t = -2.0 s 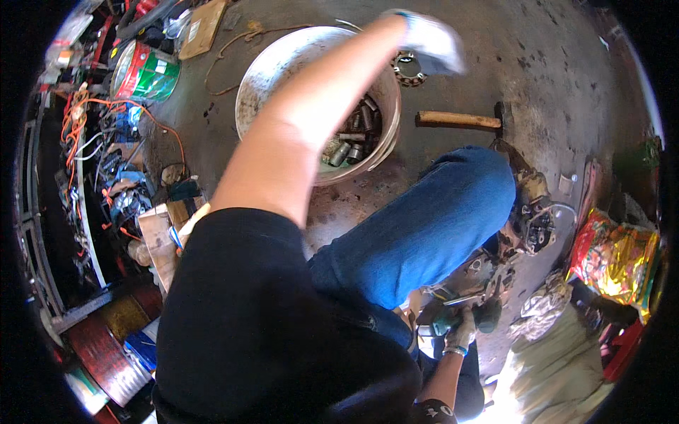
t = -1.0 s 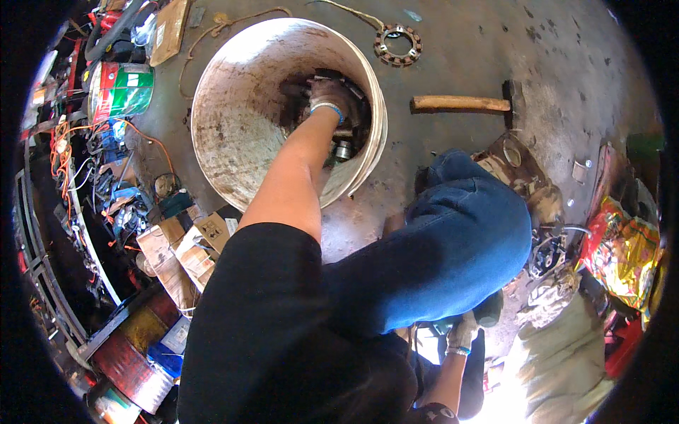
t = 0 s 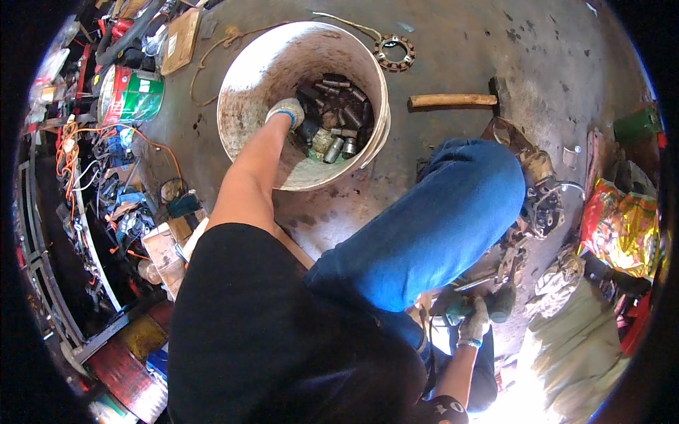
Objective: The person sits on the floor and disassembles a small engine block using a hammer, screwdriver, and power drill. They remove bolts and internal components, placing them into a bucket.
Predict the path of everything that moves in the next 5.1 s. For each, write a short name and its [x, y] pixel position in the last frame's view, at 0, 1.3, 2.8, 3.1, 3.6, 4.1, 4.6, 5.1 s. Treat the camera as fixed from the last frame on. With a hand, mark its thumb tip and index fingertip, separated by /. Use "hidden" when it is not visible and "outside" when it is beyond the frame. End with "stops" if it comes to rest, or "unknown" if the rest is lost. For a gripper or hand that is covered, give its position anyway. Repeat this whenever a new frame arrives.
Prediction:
green cordless impact wrench: [494, 304] [492, 301] [465, 346] [469, 341] [465, 333] [471, 343] [475, 343] [483, 344]
dark deep socket: hidden [331, 105] hidden hidden [537, 270] [518, 287] [538, 283] [560, 277]
left hand: [294, 116]/[295, 114] [324, 116]/[331, 101] [543, 264]/[534, 267] [469, 269]/[462, 239] [529, 279]/[543, 270] [547, 260]/[551, 272] [563, 287]/[555, 305] [571, 289]/[560, 302]
right hand: [478, 297]/[476, 292] [473, 296]/[473, 291] [456, 327]/[470, 327] [458, 328]/[473, 326] [463, 325]/[480, 314] [463, 328]/[486, 324] [454, 329]/[479, 320] [469, 329]/[495, 322]

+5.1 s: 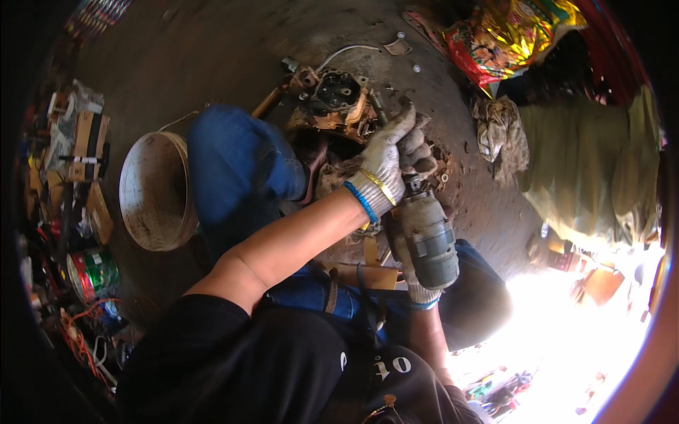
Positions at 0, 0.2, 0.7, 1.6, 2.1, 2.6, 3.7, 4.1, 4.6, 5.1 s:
green cordless impact wrench: [426, 240] [442, 234] [430, 203] [435, 218] [427, 152] [460, 84] [397, 17] [402, 19] [391, 19] [411, 23]
dark deep socket: [379, 108] [382, 100] [343, 94] [337, 62] [295, 25] [372, 79] [349, 79] stops
left hand: [411, 102]/[418, 123] [412, 97]/[429, 110] [367, 82]/[380, 88] [369, 50]/[394, 68] [328, 15]/[343, 25] [391, 76]/[409, 68] [358, 49]/[377, 40] [359, 46]/[373, 41] [353, 50]/[377, 45] [347, 59]/[373, 54]
right hand: [394, 240]/[413, 211] [397, 238]/[403, 216] [395, 212]/[399, 182] [396, 204]/[400, 177] [366, 182]/[369, 146] [452, 134]/[437, 105] [425, 60]/[413, 58] [429, 58]/[421, 57] [411, 55]/[404, 61] [439, 78]/[425, 69]

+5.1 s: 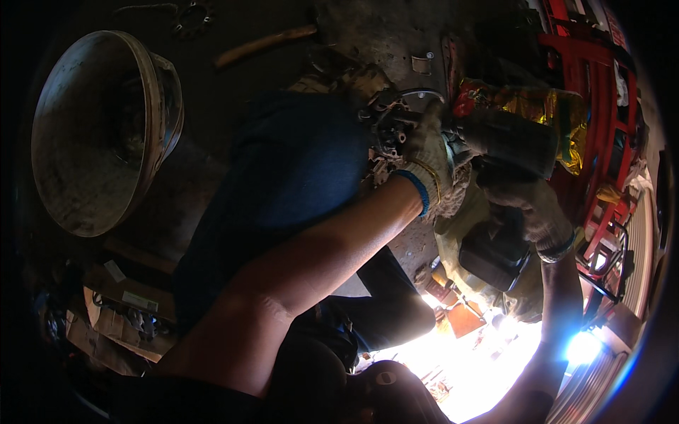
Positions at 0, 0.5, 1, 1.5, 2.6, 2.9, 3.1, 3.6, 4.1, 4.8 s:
green cordless impact wrench: [509, 145] [512, 155] [526, 178] [509, 144] [510, 144] [510, 145] [509, 147] [519, 168] [511, 157] [517, 166]
dark deep socket: [407, 118] [412, 117] [428, 120] [412, 118] [404, 115] [403, 116] [403, 116] [421, 119] [414, 118] [422, 119]
left hand: [427, 103]/[444, 111] [445, 109]/[464, 118] [447, 139]/[464, 133] [452, 119]/[468, 116] [433, 123]/[451, 127] [433, 119]/[450, 120] [439, 110]/[453, 113] [453, 121]/[467, 122] [449, 125]/[467, 122] [468, 136]/[477, 133]
right hand: [491, 206]/[485, 185] [496, 203]/[481, 187] [503, 222]/[490, 197] [495, 196]/[484, 174] [491, 212]/[484, 186] [490, 218]/[487, 188] [490, 208]/[485, 189] [500, 207]/[484, 189] [499, 200]/[482, 184] [490, 220]/[487, 203]

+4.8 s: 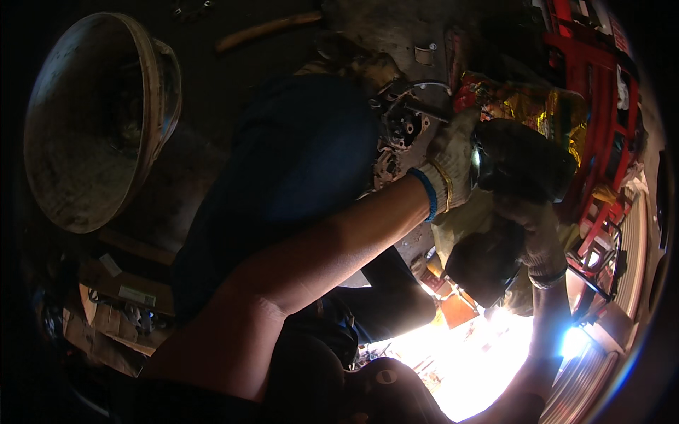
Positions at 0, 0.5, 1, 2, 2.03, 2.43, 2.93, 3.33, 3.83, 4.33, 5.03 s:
green cordless impact wrench: [523, 162] [508, 219] [511, 185] [507, 160] [508, 160] [503, 169] [464, 267] [391, 266] [381, 277] [389, 281] [384, 278]
dark deep socket: [429, 110] [435, 124] [419, 123] [409, 119] [409, 119] [410, 120] [467, 174] [407, 197] hidden hidden [289, 177]
left hand: [474, 130]/[482, 127] [446, 196]/[463, 165] [456, 140]/[464, 137] [444, 122]/[467, 133] [443, 122]/[466, 133] [444, 122]/[463, 129] [464, 228]/[476, 214] [400, 195]/[402, 199] [395, 146]/[403, 155] [309, 183]/[307, 179] [283, 185]/[280, 173]
right hand: [495, 214]/[493, 197] [477, 253]/[471, 249] [481, 235]/[479, 225] [485, 219]/[482, 203] [484, 218]/[482, 203] [476, 224]/[474, 208] [420, 262]/[461, 226] [363, 257]/[386, 243] [360, 269]/[372, 258] [366, 271]/[365, 269] [362, 266]/[360, 264]

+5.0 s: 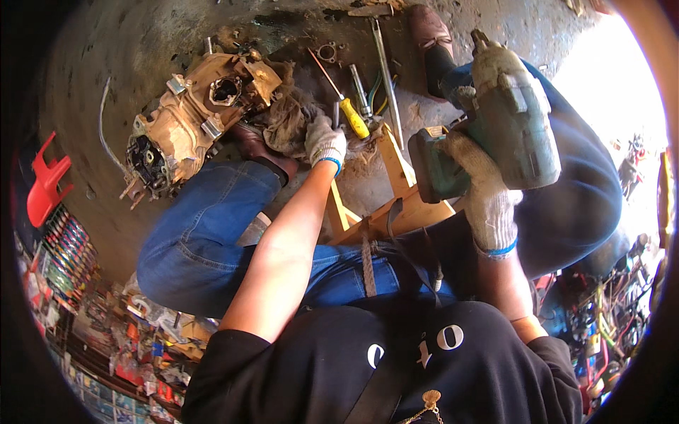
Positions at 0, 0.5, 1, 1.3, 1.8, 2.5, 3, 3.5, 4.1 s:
green cordless impact wrench: [509, 117] [500, 123] [510, 114] [509, 116] [504, 114] [481, 100] [463, 88] [420, 83] [415, 58]
dark deep socket: [336, 114] hidden hidden hidden hidden hidden [322, 126] [237, 156] [137, 117]
long shiny steel socket: [360, 90] [360, 90] [342, 91] [329, 95] [340, 95] [336, 82] stops
left hand: [340, 127]/[328, 124] [364, 85]/[348, 92] [349, 82]/[333, 93] [328, 87]/[316, 95] [343, 82]/[325, 95] [336, 117]/[324, 114] [330, 130]/[321, 118] [173, 142]/[179, 134] [125, 126]/[111, 128]
right hand: [446, 144]/[454, 132] [441, 142]/[451, 124] [455, 138]/[462, 123] [455, 140]/[463, 115] [438, 124]/[450, 100] [436, 134]/[450, 112] [421, 136]/[439, 106] [400, 120]/[419, 86] [402, 102]/[418, 72]

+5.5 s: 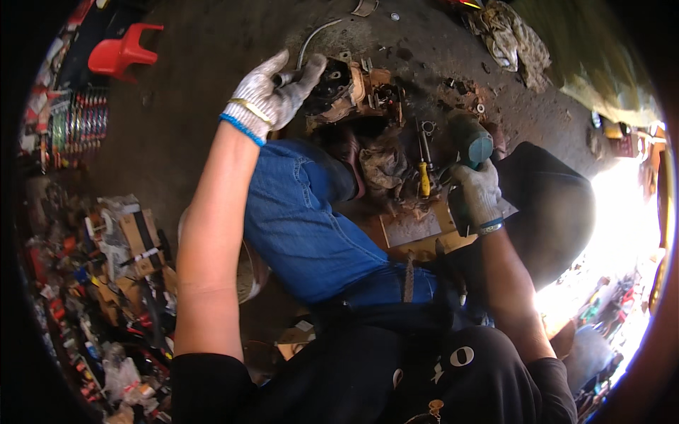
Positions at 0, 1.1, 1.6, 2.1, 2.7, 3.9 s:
green cordless impact wrench: [469, 146] [476, 143] [484, 143] [479, 142] [474, 144] [469, 151]
dark deep socket: [285, 77] [308, 69] [309, 68] [307, 70] [307, 70] [313, 61]
left hand: [284, 51]/[313, 69] [305, 55]/[292, 60] [299, 65]/[299, 58] [293, 70]/[300, 60] [301, 57]/[294, 54] [312, 43]/[310, 40]

